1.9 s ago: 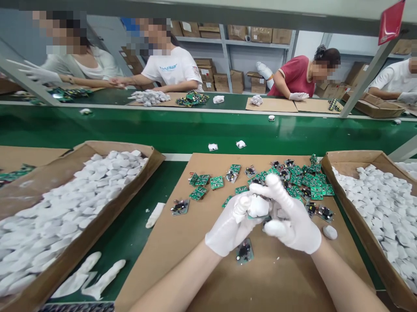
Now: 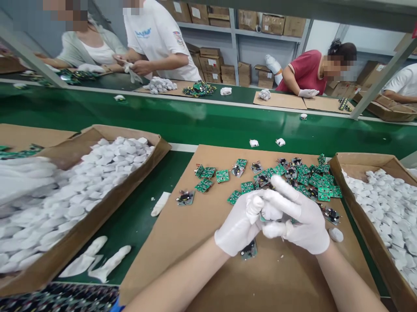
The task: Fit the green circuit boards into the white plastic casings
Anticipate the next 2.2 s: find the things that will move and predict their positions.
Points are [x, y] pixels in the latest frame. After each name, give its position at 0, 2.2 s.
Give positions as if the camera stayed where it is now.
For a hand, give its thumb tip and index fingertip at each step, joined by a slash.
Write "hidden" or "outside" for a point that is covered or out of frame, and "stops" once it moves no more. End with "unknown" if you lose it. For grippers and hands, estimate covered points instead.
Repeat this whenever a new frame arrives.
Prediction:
left hand: [264, 192]/[266, 217] [281, 214]/[282, 196]

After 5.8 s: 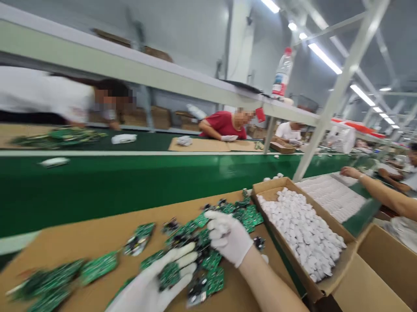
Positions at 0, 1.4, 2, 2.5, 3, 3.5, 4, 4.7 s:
green circuit board: hidden [174, 270] [175, 259] [179, 252] [184, 251] [183, 246] [182, 249] [176, 261]
right hand: [214, 224]/[208, 218] [196, 235]/[210, 230] [199, 244]/[198, 231] [198, 234]/[195, 231] [198, 235]/[194, 244] [195, 236]/[192, 238] [191, 237]/[197, 230] [185, 262]/[187, 253]

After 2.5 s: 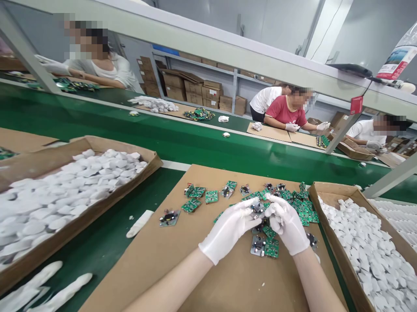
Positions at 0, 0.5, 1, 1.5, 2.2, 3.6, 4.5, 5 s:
green circuit board: [258, 209] [261, 210] [261, 206] [260, 208] [260, 215] [258, 224] [264, 222] [262, 224]
left hand: [259, 209]/[262, 198] [261, 206]/[263, 196] [257, 203]/[259, 194] [259, 206]/[255, 189] [265, 220]/[260, 202] [260, 229]/[255, 209] [254, 210]/[262, 202] unknown
right hand: [273, 203]/[267, 199] [273, 204]/[265, 209] [269, 204]/[263, 204] [268, 203]/[267, 199] [265, 219]/[267, 213] [280, 208]/[264, 206] [259, 233]/[261, 204] [261, 233]/[269, 209]

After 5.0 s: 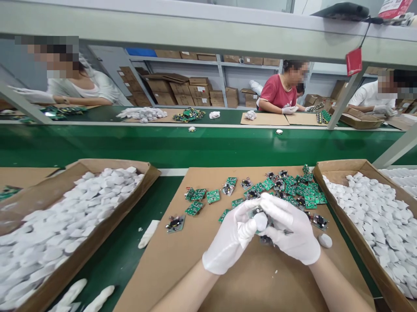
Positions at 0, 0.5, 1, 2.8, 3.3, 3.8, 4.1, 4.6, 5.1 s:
green circuit board: [259, 219] [254, 219] [260, 220] [259, 227] [262, 229] [263, 230] [259, 232] [259, 226] [256, 209]
white plastic casing: [260, 222] [259, 226] hidden [258, 227] [260, 231] [258, 235] [261, 235] [261, 228] [251, 207]
right hand: [262, 227]/[263, 203] [262, 227]/[258, 208] [263, 220]/[258, 198] [259, 250]/[261, 210] [259, 244]/[263, 202] [249, 252]/[247, 207] [256, 254]/[250, 213] [257, 245]/[247, 207] [289, 209]/[278, 182]

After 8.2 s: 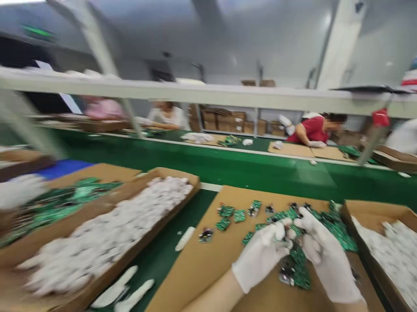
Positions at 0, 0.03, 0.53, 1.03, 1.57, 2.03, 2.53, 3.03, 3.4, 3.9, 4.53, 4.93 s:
green circuit board: [285, 232] [284, 234] [289, 242] [286, 244] [287, 250] [289, 255] [294, 262] [292, 257] [289, 258] [286, 252] stops
white plastic casing: [280, 231] [280, 232] [287, 242] [284, 242] [285, 249] [283, 254] [288, 262] [285, 256] [283, 254] stops
white plastic casing: hidden hidden [298, 242] [296, 247] [293, 252] [290, 257] [291, 256] [292, 256] [292, 258] [289, 251] stops
left hand: [284, 232]/[282, 244] [284, 232]/[283, 244] [290, 238]/[282, 257] [289, 237]/[276, 254] [289, 241]/[279, 262] [282, 241]/[290, 251] [295, 252]/[287, 267] [290, 241]/[287, 268] [296, 242]/[289, 268] [280, 231]/[288, 250] [290, 242]/[286, 263] [292, 252]/[289, 261]
right hand: [315, 228]/[303, 216] [314, 226]/[303, 215] [299, 253]/[294, 228] [290, 271]/[292, 229] [291, 262]/[286, 235] [292, 260]/[285, 230] [290, 264]/[276, 242] [287, 276]/[283, 234] [288, 264]/[285, 231] [293, 262]/[290, 231] unknown

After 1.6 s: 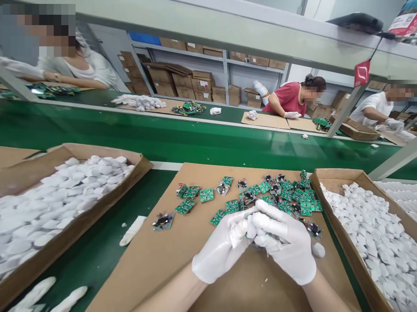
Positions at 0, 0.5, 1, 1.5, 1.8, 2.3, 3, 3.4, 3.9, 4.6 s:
green circuit board: [253, 228] [256, 231] [262, 236] [259, 233] [257, 234] [253, 229] [255, 230] [254, 230] [255, 225] [261, 232]
white plastic casing: [251, 227] [249, 231] [256, 237] [251, 235] [249, 233] [246, 230] [248, 230] [247, 231] [252, 221] [257, 230]
left hand: [255, 219]/[245, 241] [248, 219]/[258, 227] [263, 226]/[255, 241] [257, 219]/[254, 244] [264, 218]/[257, 243] [244, 210]/[255, 228] [256, 219]/[253, 241] [260, 228]/[256, 237] [258, 220]/[255, 237] [268, 229]/[261, 238]
right hand: [258, 239]/[252, 212] [261, 233]/[252, 207] [259, 237]/[242, 220] [253, 253]/[250, 211] [256, 238]/[252, 208] [261, 235]/[258, 207] unknown

